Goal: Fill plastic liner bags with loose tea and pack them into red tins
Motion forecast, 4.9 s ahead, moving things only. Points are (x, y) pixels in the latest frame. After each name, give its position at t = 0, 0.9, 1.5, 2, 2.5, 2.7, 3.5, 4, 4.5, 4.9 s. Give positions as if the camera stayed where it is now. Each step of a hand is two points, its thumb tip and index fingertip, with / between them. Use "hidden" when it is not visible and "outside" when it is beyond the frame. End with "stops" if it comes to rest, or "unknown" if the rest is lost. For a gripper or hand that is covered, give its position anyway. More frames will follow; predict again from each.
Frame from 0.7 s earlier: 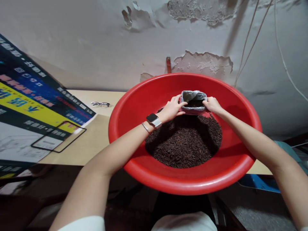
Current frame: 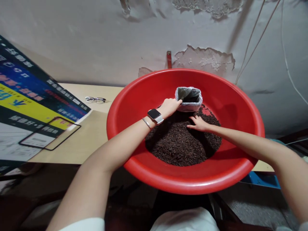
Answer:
left hand: (179, 105)/(179, 104) (178, 106)/(181, 107) (181, 106)/(181, 108) stops
right hand: (188, 125)/(189, 117) (192, 104)/(193, 102) (209, 98)/(211, 101) (192, 129)/(197, 124) (197, 132)/(194, 125) (194, 117)/(191, 110) (193, 116)/(194, 118) (183, 127)/(182, 123) (192, 139)/(189, 131) (187, 105)/(186, 100)

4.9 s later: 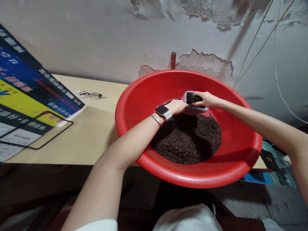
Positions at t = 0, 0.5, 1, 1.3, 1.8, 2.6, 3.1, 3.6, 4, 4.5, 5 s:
red tin with plastic liner bag: (195, 103) (196, 103) (196, 103) (196, 103) (196, 103) (195, 102) (180, 100) stops
left hand: (186, 109)/(185, 110) (186, 109)/(186, 110) (186, 109)/(186, 110) (186, 109)/(186, 110) (186, 109)/(186, 110) (184, 104)/(186, 104) (176, 98)/(176, 99) (181, 107)/(179, 106) (180, 107)/(179, 108) (180, 108)/(179, 104) (179, 108)/(178, 103)
right hand: (192, 106)/(191, 101) (195, 125)/(199, 122) (186, 140)/(196, 131) (179, 146)/(185, 129) (189, 138)/(186, 131) (195, 95)/(195, 87) (203, 115)/(204, 115) (189, 116)/(193, 113) (184, 121)/(187, 117) (191, 101)/(191, 101) (185, 84)/(188, 83)

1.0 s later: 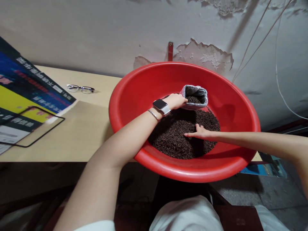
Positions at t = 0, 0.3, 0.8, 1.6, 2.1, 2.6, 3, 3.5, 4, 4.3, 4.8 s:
red tin with plastic liner bag: (195, 98) (195, 98) (194, 98) (193, 96) (178, 94) stops
left hand: (185, 104)/(184, 105) (185, 104)/(184, 105) (184, 104)/(184, 105) (182, 99)/(184, 99) (174, 92)/(174, 93) (179, 102)/(177, 101) (178, 102)/(177, 103) (178, 102)/(177, 98) stops
right hand: (184, 135)/(195, 126) (178, 141)/(183, 124) (188, 133)/(184, 126) (193, 90)/(194, 81) (202, 110)/(202, 110) (187, 111)/(191, 108) (182, 116)/(185, 113) (190, 96)/(190, 96) (183, 77)/(186, 76) (194, 113)/(198, 111) (185, 129)/(189, 120)

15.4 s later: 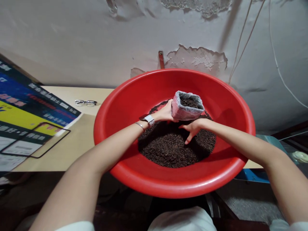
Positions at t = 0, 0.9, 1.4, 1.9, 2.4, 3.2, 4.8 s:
right hand: (186, 145)/(178, 129) (176, 140)/(172, 136) (185, 94)/(185, 90) (200, 80)/(197, 85) (193, 154)/(183, 135) unknown

